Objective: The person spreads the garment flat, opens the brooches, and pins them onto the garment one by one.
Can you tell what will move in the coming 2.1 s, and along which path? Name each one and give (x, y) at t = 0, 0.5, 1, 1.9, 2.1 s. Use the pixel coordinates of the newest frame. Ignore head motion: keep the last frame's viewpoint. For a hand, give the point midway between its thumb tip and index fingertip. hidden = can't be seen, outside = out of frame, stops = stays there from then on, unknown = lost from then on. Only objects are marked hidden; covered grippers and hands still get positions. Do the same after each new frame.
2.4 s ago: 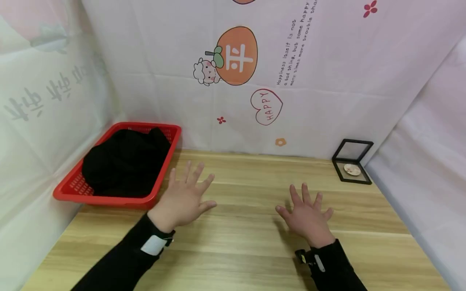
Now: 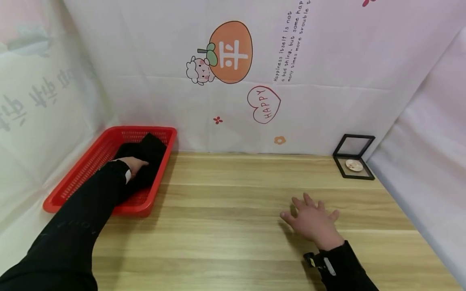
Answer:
black button-up shirt: hidden (136, 165) (134, 127) (174, 83) hidden

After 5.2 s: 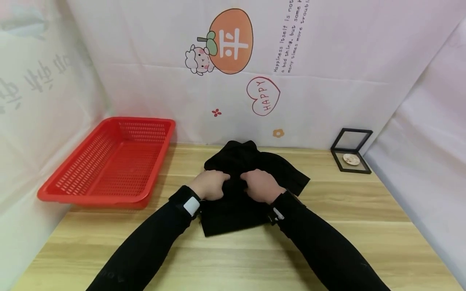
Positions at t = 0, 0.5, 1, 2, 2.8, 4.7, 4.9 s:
black button-up shirt: (237, 186) (241, 187) (238, 176) (243, 196) (251, 191) (245, 179) (233, 185)
left hand: (231, 184) (236, 165) (229, 168) (220, 154) (244, 169) (218, 171) (220, 168)
right hand: (250, 186) (244, 179) (258, 167) (281, 145) (264, 173) (264, 156) (235, 175)

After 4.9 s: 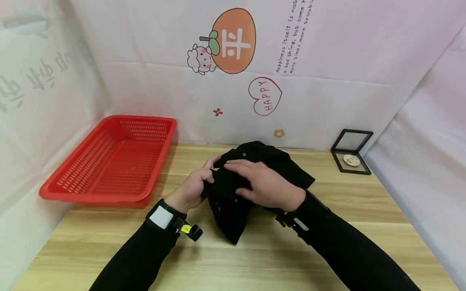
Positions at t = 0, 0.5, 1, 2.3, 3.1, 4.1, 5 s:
black button-up shirt: (234, 185) (242, 188) (250, 171) (249, 183) (255, 194) (273, 167) (281, 171)
left hand: (222, 168) (236, 159) (219, 159) (211, 145) (239, 174) (214, 184) (236, 189)
right hand: (237, 176) (243, 168) (271, 144) (285, 165) (253, 152) unknown

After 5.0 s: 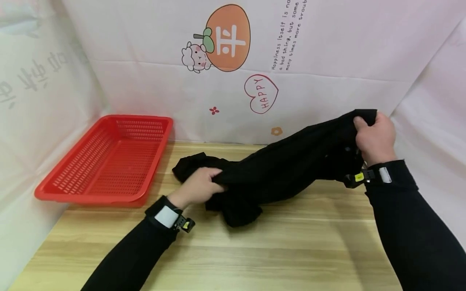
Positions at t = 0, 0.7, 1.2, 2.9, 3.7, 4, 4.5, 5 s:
black button-up shirt: (277, 170) (280, 178) (278, 181) (266, 192) (263, 185) (263, 183) (262, 184) (259, 179)
left hand: (232, 188) (220, 182) (220, 182) (229, 191) (213, 174) (221, 176) (215, 185) (206, 163)
right hand: (361, 120) (378, 131) (388, 140) (345, 178) (316, 197) (320, 182) (293, 201) (308, 174)

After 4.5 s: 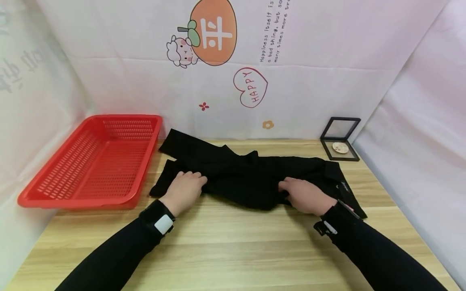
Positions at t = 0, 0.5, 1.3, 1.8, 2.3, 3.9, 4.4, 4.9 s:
black button-up shirt: (255, 179) (251, 175) (250, 160) (251, 167) (249, 173) (252, 189) stops
left hand: (207, 182) (196, 160) (208, 189) (184, 169) (207, 188) (216, 225) (184, 192) (226, 171)
right hand: (286, 195) (300, 167) (305, 159) (315, 153) (263, 198) (311, 208) unknown

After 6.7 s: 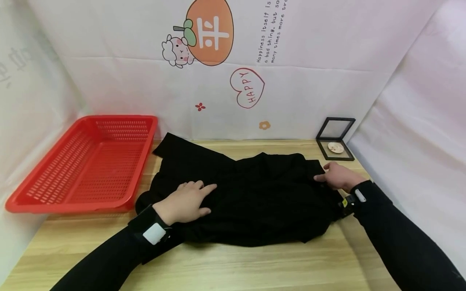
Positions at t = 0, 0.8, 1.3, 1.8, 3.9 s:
black button-up shirt: (249, 199) (252, 198) (250, 198) (253, 193) (259, 191)
left hand: (217, 201) (222, 224) (194, 191) (192, 184) (185, 186)
right hand: (324, 179) (343, 164) (335, 173) (346, 173) (362, 198)

